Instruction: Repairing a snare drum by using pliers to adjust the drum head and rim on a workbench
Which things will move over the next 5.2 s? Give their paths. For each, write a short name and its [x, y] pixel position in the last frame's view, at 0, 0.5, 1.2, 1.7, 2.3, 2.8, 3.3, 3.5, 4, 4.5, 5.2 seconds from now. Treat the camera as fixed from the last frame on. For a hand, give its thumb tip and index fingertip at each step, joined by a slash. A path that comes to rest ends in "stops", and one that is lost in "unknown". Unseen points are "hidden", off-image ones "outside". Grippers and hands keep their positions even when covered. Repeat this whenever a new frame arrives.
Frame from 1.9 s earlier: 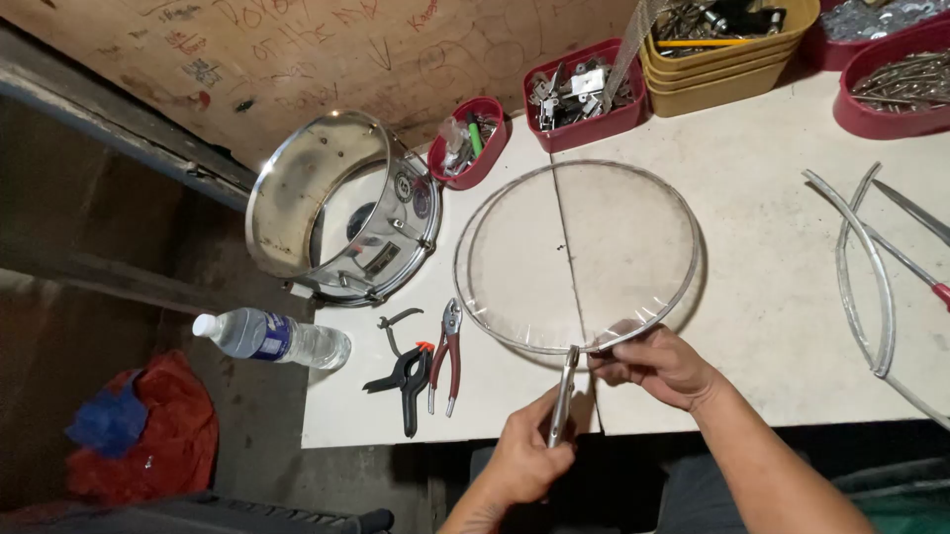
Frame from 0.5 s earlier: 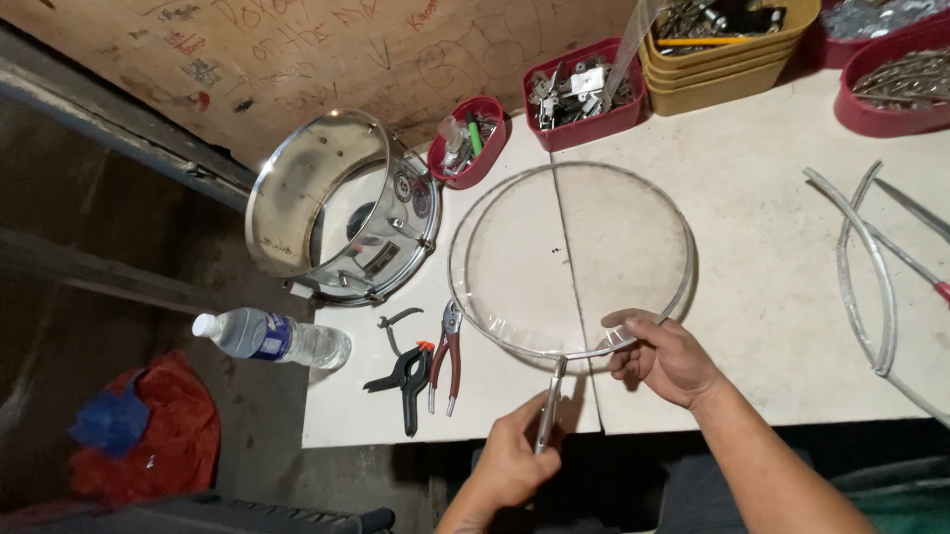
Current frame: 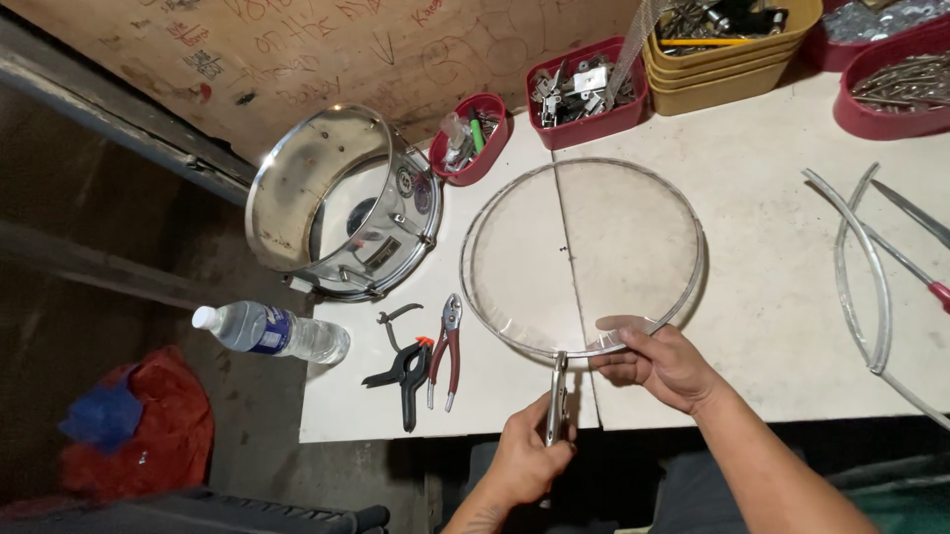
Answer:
clear drum head with metal rim: [583, 258] [594, 265] [588, 269] [587, 269] [594, 297] [609, 313] [604, 322] [603, 322] [602, 320] [615, 299] [619, 295]
silver locking pliers: [555, 402] [528, 445] [562, 437] [566, 429] [575, 448] [585, 462] [585, 467] [587, 467] [586, 465] [569, 461] [570, 459]
left hand: [566, 444]/[569, 434] [528, 462]/[553, 439] [572, 500]/[580, 458] [576, 482]/[588, 427] [584, 482]/[584, 418] [592, 493]/[590, 422] [588, 483]/[588, 452] [589, 486]/[590, 460] [588, 487]/[585, 467] [578, 510]/[588, 471] [574, 499]/[581, 483]
right hand: [621, 332]/[599, 327] [647, 338]/[646, 341] [644, 338]/[644, 346] [640, 342]/[643, 349] [656, 382]/[653, 377] [680, 398]/[670, 395] [680, 406]/[673, 404] [682, 405]/[676, 403] [682, 404]/[672, 398] [643, 401]/[622, 399] [632, 404]/[615, 405]

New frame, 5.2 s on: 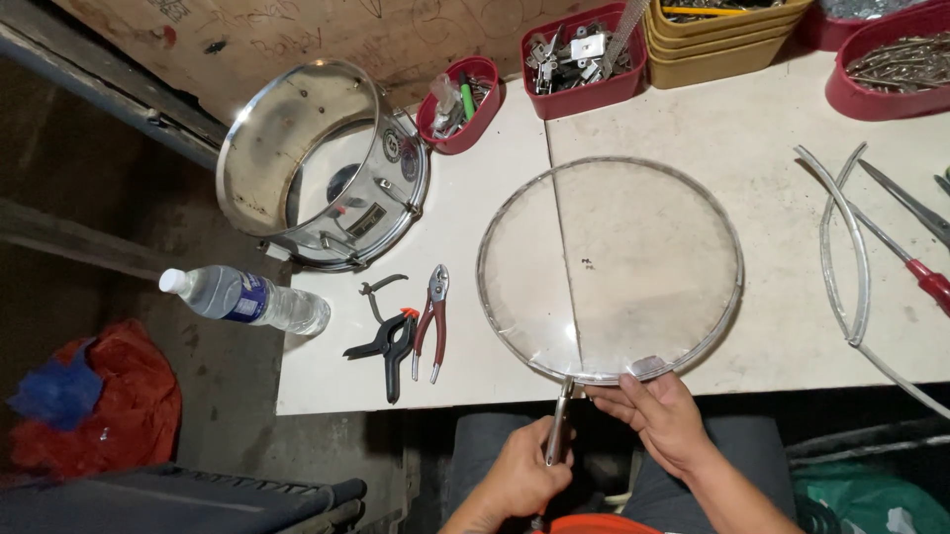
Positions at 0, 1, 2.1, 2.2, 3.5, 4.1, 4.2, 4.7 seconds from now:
clear drum head with metal rim: [610, 268] [610, 269] [602, 266] [601, 264] [587, 257] stops
silver locking pliers: [557, 430] [548, 426] [547, 421] [550, 421] [544, 412] [555, 418] stops
left hand: [560, 469]/[567, 453] [552, 462]/[559, 450] [560, 451]/[569, 429] [558, 455]/[571, 430] [550, 457]/[562, 422] [558, 467]/[574, 405] [557, 467]/[574, 414] [558, 467]/[571, 443]
right hand: [620, 377]/[602, 377] [625, 374]/[606, 375] [641, 367]/[633, 354] [642, 366]/[636, 350] [612, 354]/[611, 355] [610, 355]/[611, 342] [608, 356]/[608, 348] [602, 358]/[603, 353]

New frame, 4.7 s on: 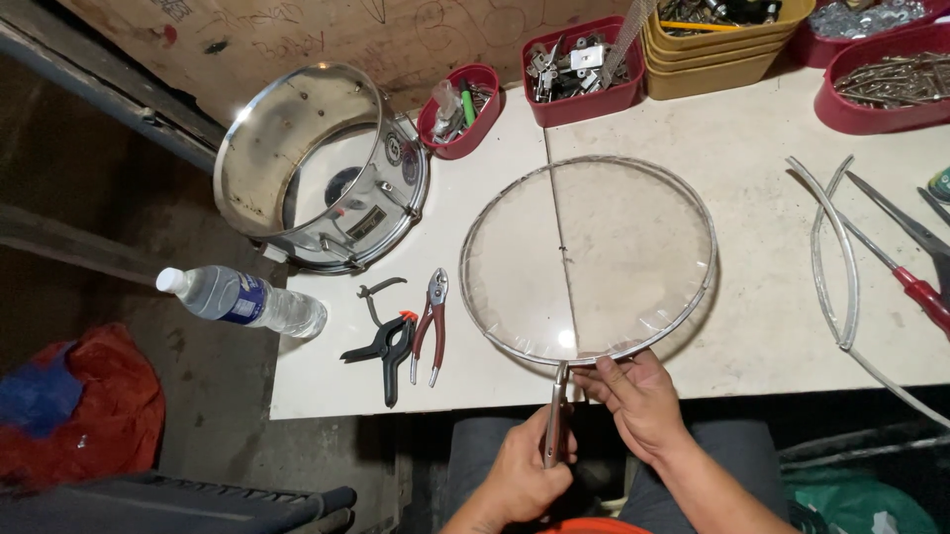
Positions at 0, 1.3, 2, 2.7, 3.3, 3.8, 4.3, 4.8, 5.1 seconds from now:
silver locking pliers: [555, 418] [556, 418] [547, 419] [545, 420] [550, 424] [548, 422] [525, 442] [532, 435] [542, 425]
left hand: [557, 467]/[570, 443] [558, 463]/[576, 426] [546, 460]/[551, 449] [550, 458]/[561, 432] [555, 454]/[552, 447] [554, 453]/[572, 425] [533, 449]/[561, 433] [541, 497]/[556, 420] [550, 480]/[560, 447]
right hand: [601, 359]/[601, 354] [596, 365]/[593, 357] [637, 343]/[630, 340] [624, 355]/[618, 349] [610, 364]/[609, 356] [600, 371]/[595, 365] [660, 333]/[664, 332] [648, 335]/[646, 336] [643, 342]/[641, 342]

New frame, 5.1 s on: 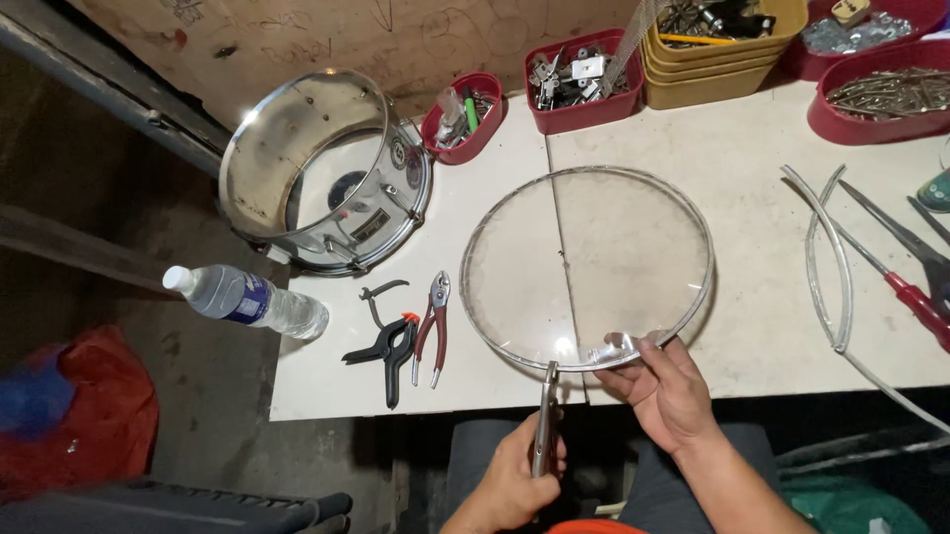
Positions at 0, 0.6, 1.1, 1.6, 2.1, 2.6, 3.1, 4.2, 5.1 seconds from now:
clear drum head with metal rim: [586, 268] [585, 270] [574, 272] [571, 272] [574, 271] [579, 270] [585, 275] [580, 300] [580, 308]
silver locking pliers: [543, 424] [552, 428] [534, 426] [539, 425] [544, 423] [548, 424] [546, 432] [569, 442] [567, 446]
left hand: [551, 478]/[561, 447] [555, 483]/[566, 410] [535, 477]/[546, 449] [540, 474]/[560, 429] [542, 473]/[558, 440] [546, 470]/[564, 434] [550, 468]/[558, 429] [570, 463]/[572, 434] [567, 465]/[556, 458]
right hand: [642, 343]/[640, 343] [638, 348]/[635, 349] [657, 336]/[644, 347] [636, 343]/[629, 343] [627, 350]/[623, 351] [623, 354]/[622, 356] [621, 365]/[620, 364] [630, 390]/[619, 395] [634, 395]/[619, 398]

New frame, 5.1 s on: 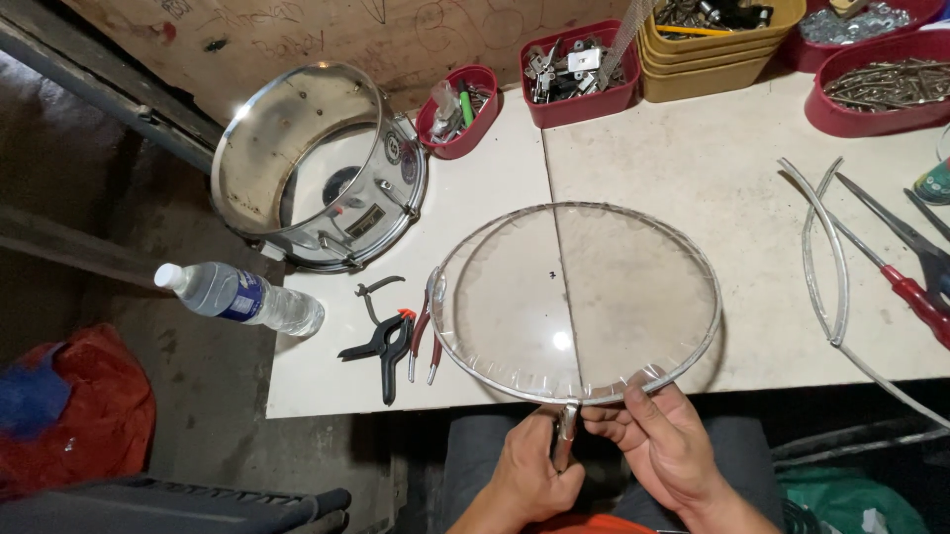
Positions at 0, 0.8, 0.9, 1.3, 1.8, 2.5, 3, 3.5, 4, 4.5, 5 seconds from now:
clear drum head with metal rim: [576, 303] [592, 276] [587, 271] [582, 273] [582, 271] [579, 277] [629, 229] [629, 229] [629, 229] [614, 226] [591, 232]
silver locking pliers: [564, 441] [554, 433] [551, 430] [553, 431] [551, 429] [549, 425] [521, 423] [490, 340] [479, 328] stops
left hand: [564, 459]/[553, 452] [566, 468]/[574, 445] [565, 463]/[574, 442] [565, 451]/[570, 441] [559, 454]/[568, 442] [558, 450]/[554, 447] [537, 422]/[531, 426] [499, 365]/[486, 321] [488, 340]/[485, 313] [481, 340]/[485, 316] [480, 343]/[484, 317]
right hand: [631, 389]/[616, 393] [605, 377]/[600, 372] [596, 374]/[593, 371] [593, 375]/[590, 374] [617, 371]/[616, 367] [611, 372]/[609, 369] [717, 328]/[737, 307] [695, 359]/[690, 350] [680, 367]/[679, 359] [630, 335]/[632, 305] [608, 312]/[611, 294]

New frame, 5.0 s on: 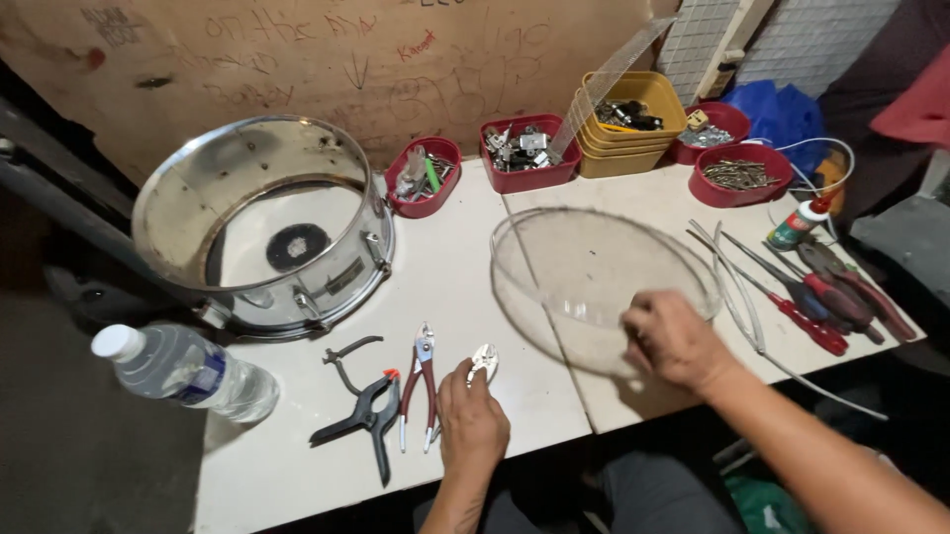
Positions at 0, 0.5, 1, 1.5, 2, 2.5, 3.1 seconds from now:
clear drum head with metal rim: [606, 270] [699, 210] [753, 220] [733, 244] [734, 246] [655, 348] [636, 337]
right hand: [623, 340]/[627, 323] [823, 171]/[811, 158] [897, 181]/[884, 177] [886, 200]/[869, 197] [883, 203]/[868, 196] [715, 437]/[710, 407] [672, 446]/[656, 422]

